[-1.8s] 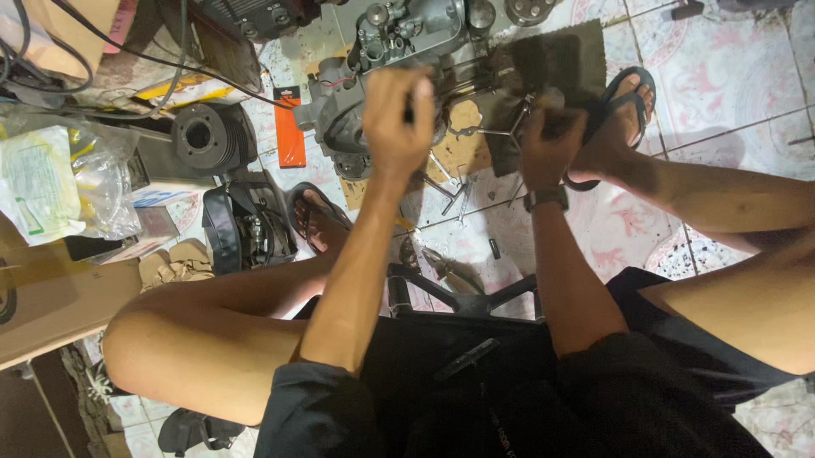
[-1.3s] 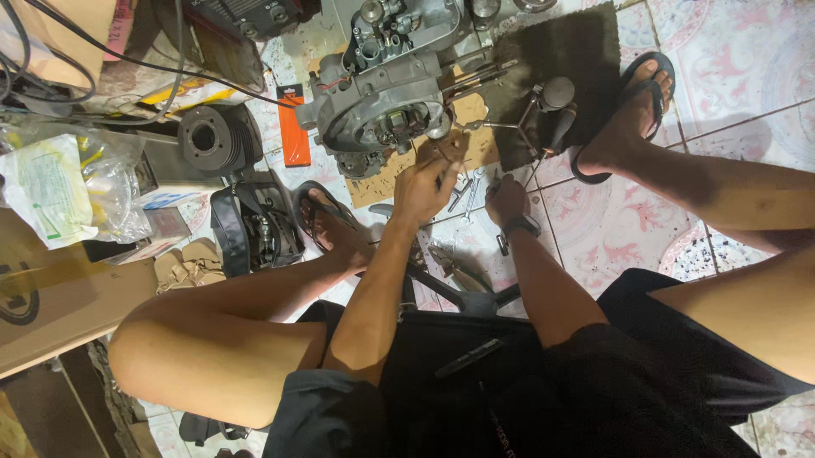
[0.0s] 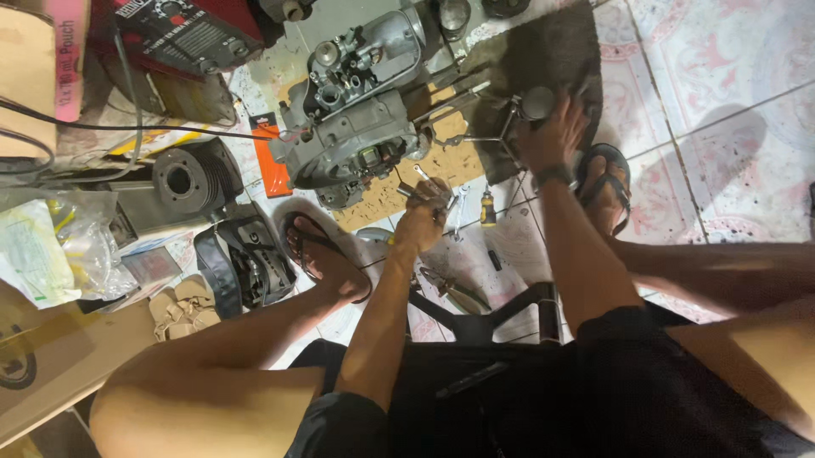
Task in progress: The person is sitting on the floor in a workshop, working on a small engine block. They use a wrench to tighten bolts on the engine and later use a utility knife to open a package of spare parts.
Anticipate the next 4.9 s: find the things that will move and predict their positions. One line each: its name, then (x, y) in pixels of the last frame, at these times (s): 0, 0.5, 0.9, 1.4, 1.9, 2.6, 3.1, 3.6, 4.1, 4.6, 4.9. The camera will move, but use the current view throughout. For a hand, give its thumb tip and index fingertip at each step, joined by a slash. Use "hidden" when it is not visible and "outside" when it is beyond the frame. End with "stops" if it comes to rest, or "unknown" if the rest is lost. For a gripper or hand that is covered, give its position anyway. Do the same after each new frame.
metal piston: (539, 103) (525, 120) (481, 187) (466, 203) (449, 225) (442, 209) (472, 171) (467, 182) (481, 154) hidden hidden
left hand: (444, 218)/(444, 213) (464, 198)/(448, 192) (454, 184)/(456, 185) (441, 197)/(456, 213) (434, 212)/(446, 216) (420, 203)/(423, 206) (452, 172)/(451, 171) (452, 183)/(450, 184) (269, 182)/(264, 177) (273, 149)/(292, 155) (273, 151)/(296, 162)
right hand: (524, 121)/(563, 87) (516, 132)/(530, 102) (482, 165)/(491, 152) (455, 172)/(458, 166) (423, 214)/(434, 195) (428, 186)/(437, 193) (450, 144)/(469, 124) (456, 155)/(468, 166) (484, 106)/(484, 123) (436, 94)/(465, 102) (485, 112)/(501, 104)

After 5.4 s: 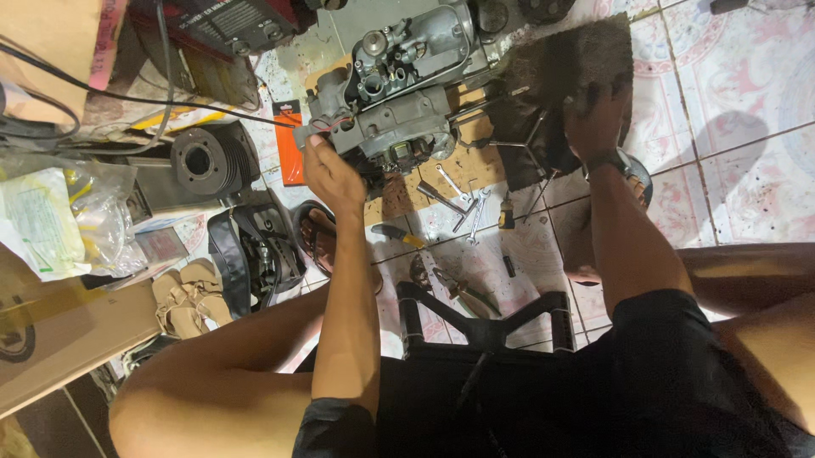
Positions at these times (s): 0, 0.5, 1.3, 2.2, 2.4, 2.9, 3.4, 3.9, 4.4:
grey engine block: (388, 104) (390, 108) (392, 108) (391, 108) (392, 110) (394, 111) (392, 107) (369, 97) (341, 61)
small silver wrench: (452, 182) (452, 182) (452, 182) (445, 196) (451, 216) (456, 220) stops
dark socket wrench: (441, 198) (441, 198) (435, 193) hidden hidden (476, 231) stops
stubby yellow and black screwdriver: (506, 212) (506, 212) (506, 212) (506, 212) (521, 219) hidden hidden hidden hidden
left hand: (314, 142)/(330, 151) (316, 142)/(328, 137) (318, 138)/(333, 147) (319, 137)/(334, 149) (319, 138)/(334, 150) (323, 136)/(333, 154) (318, 139)/(331, 152) (295, 126)/(305, 131) (266, 97)/(279, 111)
right hand: (568, 101)/(595, 83) (563, 105)/(567, 90) (441, 199)/(453, 157) (460, 209)/(464, 195) (469, 221)/(475, 212) (486, 112)/(479, 126) (449, 129)/(468, 88) (426, 118)/(455, 91) (418, 56)/(410, 88)

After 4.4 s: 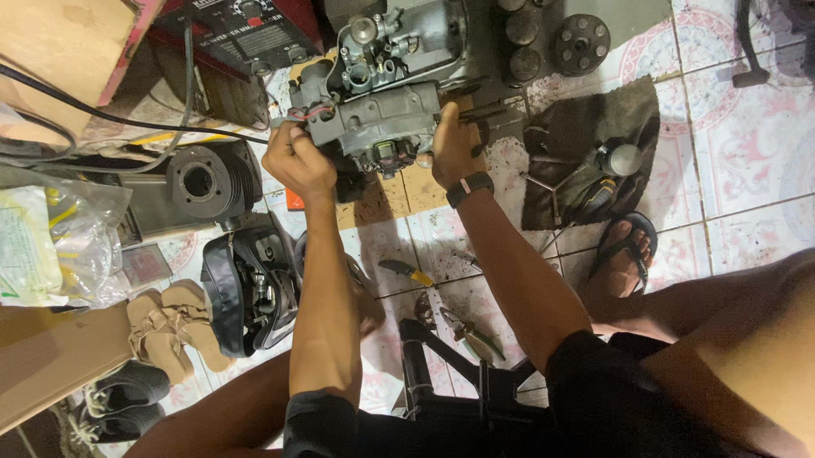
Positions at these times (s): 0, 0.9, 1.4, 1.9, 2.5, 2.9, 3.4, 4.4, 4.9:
grey engine block: (379, 99) (365, 133) stops
orange DIY package card: (293, 197) (293, 197) (293, 197) (297, 177) (282, 177) (297, 190) (432, 256) (568, 393) outside
clear plastic blister cover: (298, 172) (298, 172) (298, 172) (298, 176) (284, 177) (299, 186) (425, 222) (470, 403) outside
yellow and grey utility knife: (407, 271) (407, 271) (407, 271) (398, 266) (389, 255) (423, 184) (484, 206) (583, 264) (537, 327)
left hand: (296, 132)/(307, 145) (299, 228)/(304, 228) (406, 271)/(402, 253) (335, 217)/(302, 205) (310, 204)/(291, 201) (331, 205)/(325, 208) (445, 266)/(398, 213) (494, 323)/(482, 298) (415, 275)/(443, 306)
right hand: (458, 101)/(443, 129) (490, 171)/(470, 174) (489, 217)/(490, 210) (403, 270)/(403, 249) (398, 256)/(394, 244) (421, 199)/(427, 180) (447, 214)/(467, 218) (525, 297)/(541, 290) (477, 348)/(494, 346)

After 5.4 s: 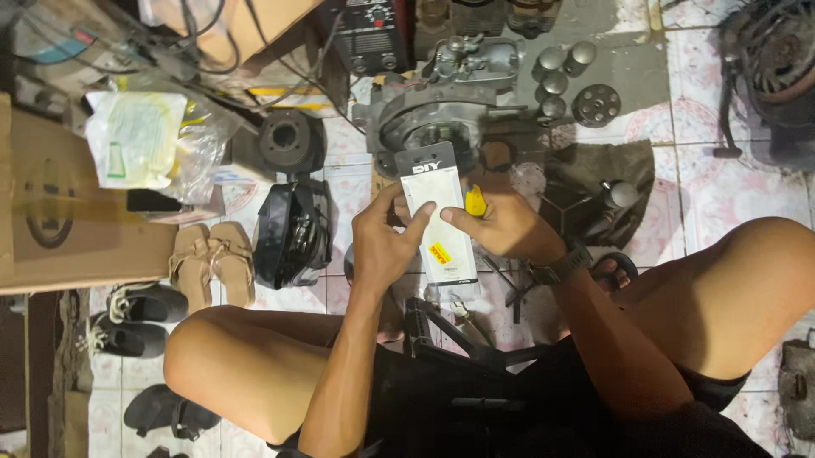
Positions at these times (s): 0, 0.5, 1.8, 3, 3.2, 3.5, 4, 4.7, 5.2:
orange DIY package card: (437, 214) (418, 222) (464, 187) (459, 177) (461, 178) (458, 182) (465, 187) (482, 177) (502, 153)
clear plastic blister cover: hidden hidden hidden hidden (446, 271) (440, 265) (459, 196) (468, 195) (434, 217)
yellow and grey utility knife: (475, 202) (463, 212) (495, 181) (494, 184) (496, 181) (517, 171) (517, 179) (545, 161) (599, 140)
left hand: (432, 206)/(411, 184) (395, 201)/(395, 184) (481, 235)/(420, 156) (465, 218)/(422, 176) (455, 206)/(437, 188) (447, 223)/(431, 186) (455, 231)/(448, 177) (458, 233)/(430, 174) (420, 249)/(409, 179)
right hand: (448, 217)/(467, 231) (416, 218)/(441, 235) (463, 194)/(478, 218) (458, 181)/(467, 206) (458, 185)/(466, 203) (480, 158)/(490, 161) (498, 150)/(494, 165) (520, 138)/(510, 128) (565, 117)/(569, 129)

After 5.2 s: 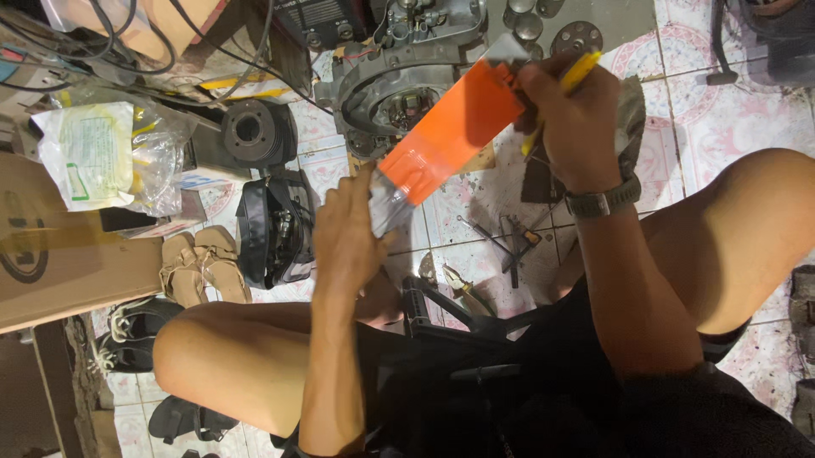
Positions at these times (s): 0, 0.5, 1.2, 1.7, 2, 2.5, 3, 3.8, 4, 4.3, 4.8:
orange DIY package card: (456, 123) (427, 97) (488, 71) (455, 167) (461, 187) (439, 180) (433, 196) (415, 181) (410, 179) (408, 177) (403, 177)
clear plastic blister cover: (395, 204) (410, 173) (409, 175) (363, 194) (374, 181) (384, 183) (387, 168) (361, 160) (355, 158) (352, 156) (330, 150)
yellow and grey utility knife: (564, 92) (530, 110) (618, 89) (558, 96) (526, 114) (495, 152) (532, 121) (401, 158) (395, 165) (393, 163) (384, 171)
left hand: (396, 235)/(370, 163) (449, 209)/(373, 140) (399, 207)/(352, 137) (360, 178)/(355, 142) (360, 179)/(402, 162) (393, 193)/(411, 153) (400, 193)/(408, 196) (385, 182)/(392, 177) (386, 179)/(391, 177) (389, 179)/(392, 172) (383, 176)/(386, 175)
right hand: (525, 69)/(531, 83) (502, 82)/(511, 95) (581, 49)/(599, 75) (510, 102)/(514, 97) (480, 124)/(480, 107) (477, 145)/(469, 140) (489, 116)/(480, 108) (435, 159)/(439, 145) (422, 169)/(428, 153) (424, 171)/(426, 155) (397, 186)/(409, 191)

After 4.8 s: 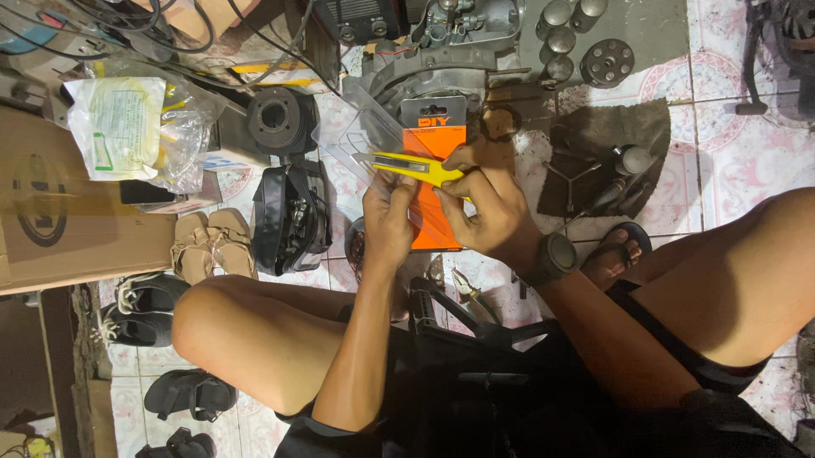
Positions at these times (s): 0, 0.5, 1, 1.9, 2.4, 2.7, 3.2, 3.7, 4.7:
orange DIY package card: (436, 176) (437, 173) (439, 170) (440, 203) (454, 212) (468, 220) (473, 221) (476, 220) (454, 206)
clear plastic blister cover: (367, 142) (366, 139) (371, 137) (403, 151) (414, 154) (418, 158) (425, 158) (430, 157) (408, 153)
yellow and grey utility knife: (418, 168) (417, 169) (418, 171) (463, 159) (471, 168) (485, 185) (481, 179) (486, 183) (447, 166)
left hand: (415, 173)/(418, 173) (411, 175)/(416, 168) (418, 181)/(419, 170) (422, 174)/(434, 181) (440, 176)/(450, 195) (452, 192)/(453, 209) (475, 206)/(464, 203) (477, 216)/(464, 212) (458, 198)/(445, 198)
right hand: (430, 184)/(442, 191) (432, 184)/(446, 197) (436, 186)/(450, 203) (472, 155)/(465, 129) (480, 157)/(463, 123) (489, 143)/(478, 124) (498, 135)/(499, 137) (499, 125)/(499, 153) (486, 151)/(476, 136)

